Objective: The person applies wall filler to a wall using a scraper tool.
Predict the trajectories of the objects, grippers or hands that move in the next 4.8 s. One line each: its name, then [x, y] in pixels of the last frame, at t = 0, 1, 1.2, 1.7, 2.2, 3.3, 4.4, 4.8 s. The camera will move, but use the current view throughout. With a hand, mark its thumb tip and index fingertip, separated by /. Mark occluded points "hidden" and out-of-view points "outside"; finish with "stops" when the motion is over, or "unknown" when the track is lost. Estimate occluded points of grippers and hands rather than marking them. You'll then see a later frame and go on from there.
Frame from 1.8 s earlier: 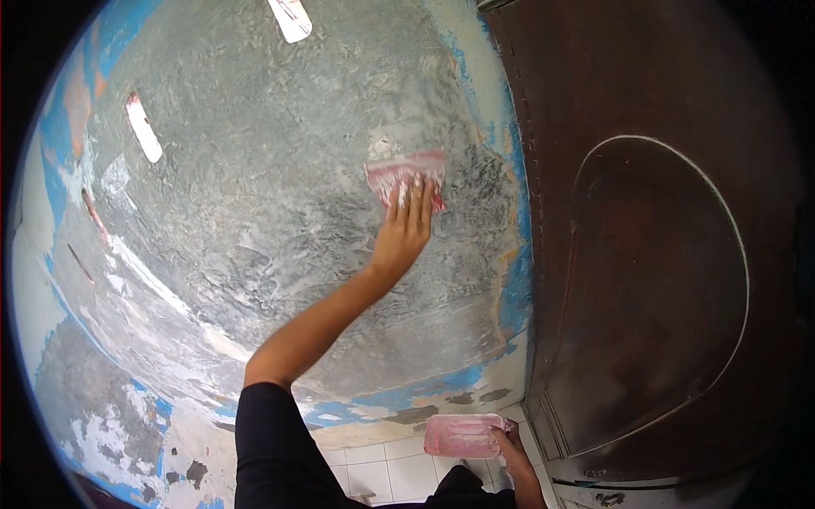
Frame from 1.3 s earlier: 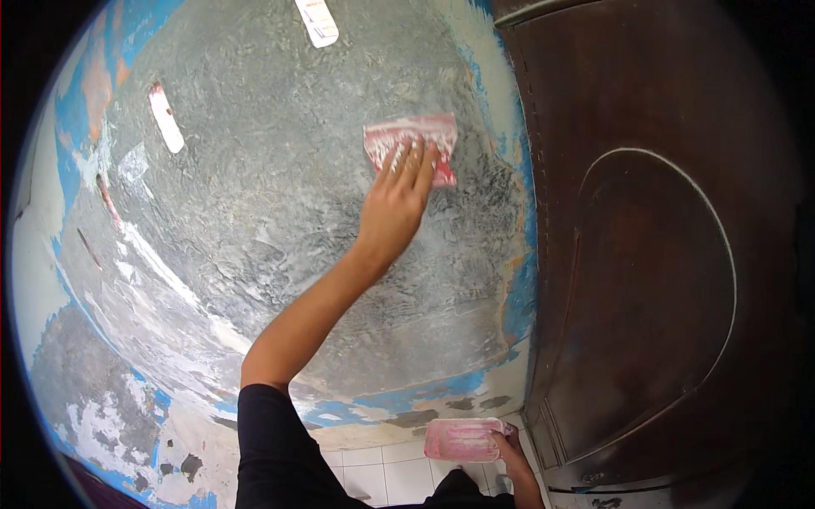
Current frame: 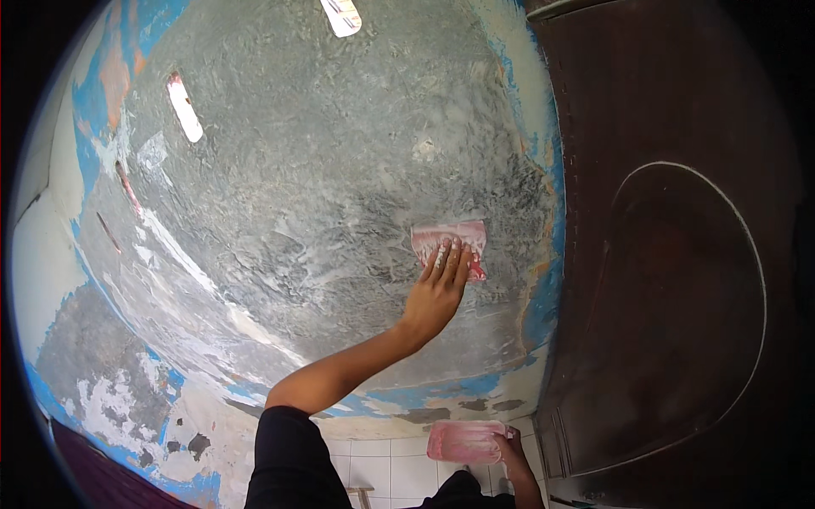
red plastic scraper: [450, 248] [480, 407] [478, 404] [473, 400] [474, 399] [403, 286] [428, 211] [415, 146]
pink plastic filler tray: [470, 442] [508, 405] [503, 405] [491, 403] [491, 402] [494, 399] [507, 399] [501, 400]
left hand: [448, 277]/[463, 245] [476, 419]/[482, 410] [476, 414]/[479, 408] [471, 410]/[474, 401] [471, 409]/[473, 400] [397, 292]/[401, 290] [424, 233]/[451, 210] [419, 182]/[439, 149]
right hand: [494, 436]/[502, 428] [532, 426]/[550, 412] [522, 427]/[544, 414] [505, 429]/[530, 413] [507, 426]/[535, 411] [521, 420]/[535, 410] [532, 418]/[545, 412] [527, 417]/[541, 411]

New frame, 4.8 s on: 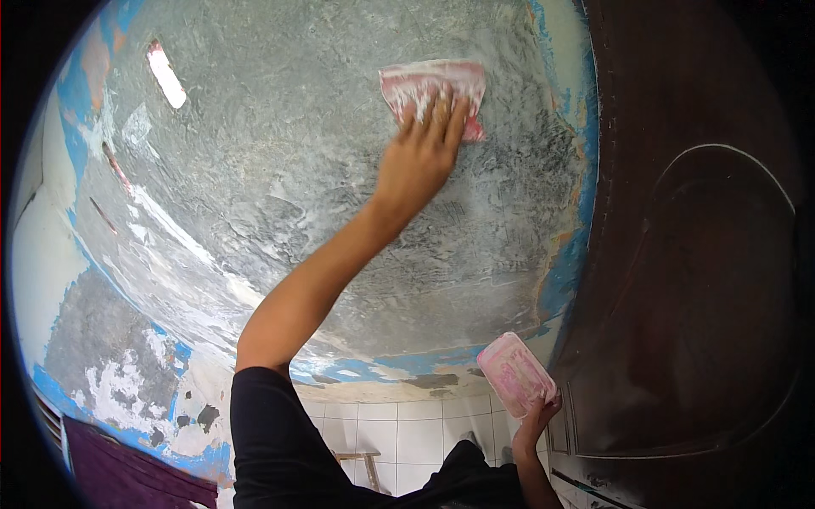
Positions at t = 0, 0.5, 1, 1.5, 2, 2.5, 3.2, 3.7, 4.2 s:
red plastic scraper: [434, 97] [407, 75] [460, 135] [433, 132] [471, 177] [440, 176] [411, 135] [359, 120] [397, 142]
left hand: [438, 137]/[462, 101] [431, 125]/[428, 79] [462, 179]/[475, 136] [435, 178]/[447, 131] [463, 207]/[489, 165] [434, 219]/[447, 170] [431, 187]/[434, 143] [385, 175]/[381, 122] [416, 194]/[416, 149]

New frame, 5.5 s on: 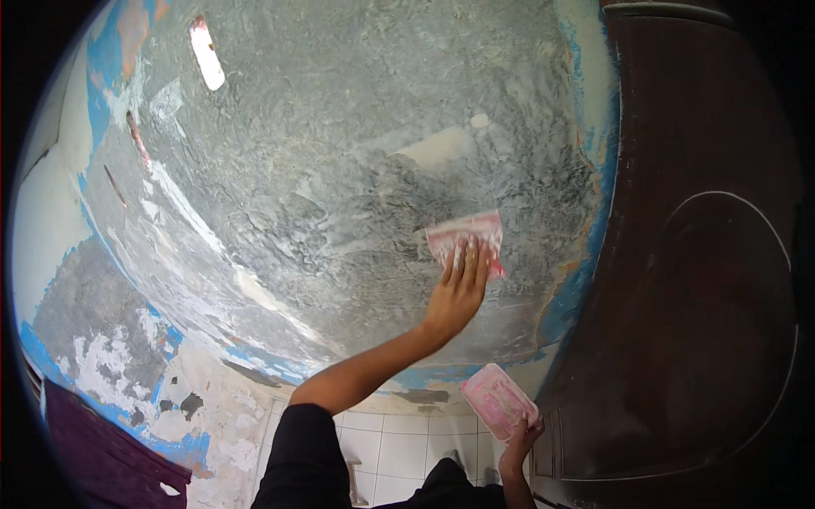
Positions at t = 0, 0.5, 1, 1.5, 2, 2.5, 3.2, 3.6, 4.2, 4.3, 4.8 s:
red plastic scraper: [466, 243] [489, 215] [436, 241] [426, 180] [350, 151] [305, 148] [398, 150] [315, 142] [396, 115] [438, 167] [369, 105]
left hand: [467, 273]/[480, 241] [477, 249]/[500, 216] [429, 273]/[453, 241] [440, 220]/[434, 180] [366, 198]/[367, 153] [323, 193]/[312, 148] [402, 192]/[422, 149] [353, 189]/[339, 137] [424, 158]/[423, 118] [444, 197]/[453, 161] [398, 148]/[386, 98]

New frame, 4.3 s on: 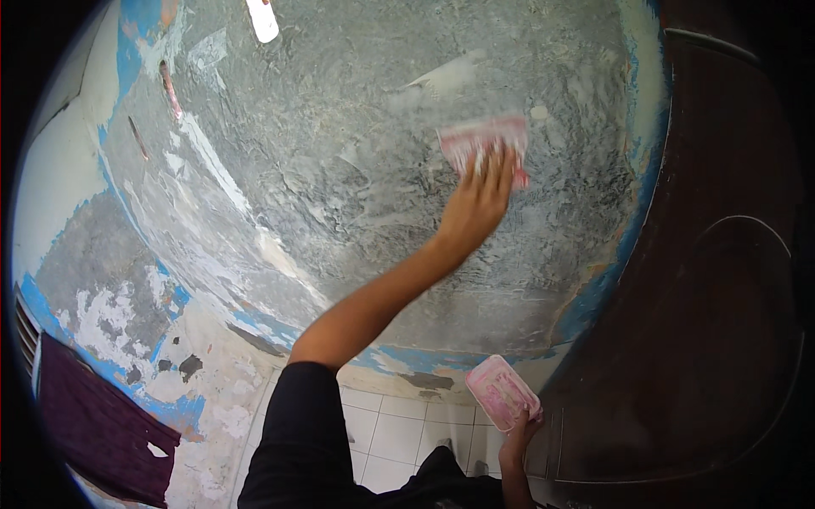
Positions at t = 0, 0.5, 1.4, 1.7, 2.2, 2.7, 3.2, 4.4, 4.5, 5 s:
red plastic scraper: [485, 151] [426, 80] [510, 188] [487, 79] [404, 94] [395, 125] [516, 239] [473, 367] [473, 378] [428, 391]
pink plastic filler tray: [502, 393] [507, 403] [512, 404] [507, 403] [513, 403] [507, 402] [509, 405] [505, 405] [501, 408] [452, 401]
left hand: [487, 181]/[502, 148] [449, 127]/[445, 75] [491, 225]/[519, 187] [506, 115]/[501, 69] [417, 146]/[432, 92] [396, 183]/[403, 126] [503, 261]/[527, 232] [461, 383]/[470, 365] [457, 389]/[464, 371] [412, 400]/[424, 386]
right hand: [526, 408]/[536, 405] [529, 419]/[539, 418] [534, 421]/[543, 420] [529, 420]/[539, 418] [535, 420]/[545, 420] [530, 418]/[540, 416] [531, 421]/[541, 419] [532, 418]/[543, 410] [526, 417]/[537, 407] [480, 407]/[483, 397]

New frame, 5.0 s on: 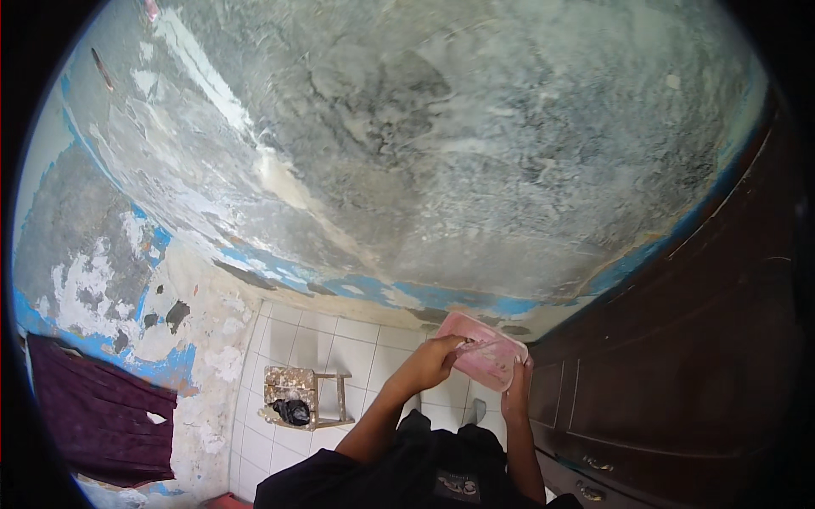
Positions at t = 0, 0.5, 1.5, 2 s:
red plastic scraper: [474, 346] [412, 339] [387, 344] [384, 339]
pink plastic filler tray: [485, 351] [425, 355] [400, 344] [395, 343]
left hand: [455, 357]/[469, 341] [392, 348]/[407, 338] [365, 345]/[382, 340] [361, 346]/[379, 338]
right hand: [516, 360]/[517, 348] [458, 353]/[460, 339] [433, 341]/[435, 329] [428, 338]/[431, 327]

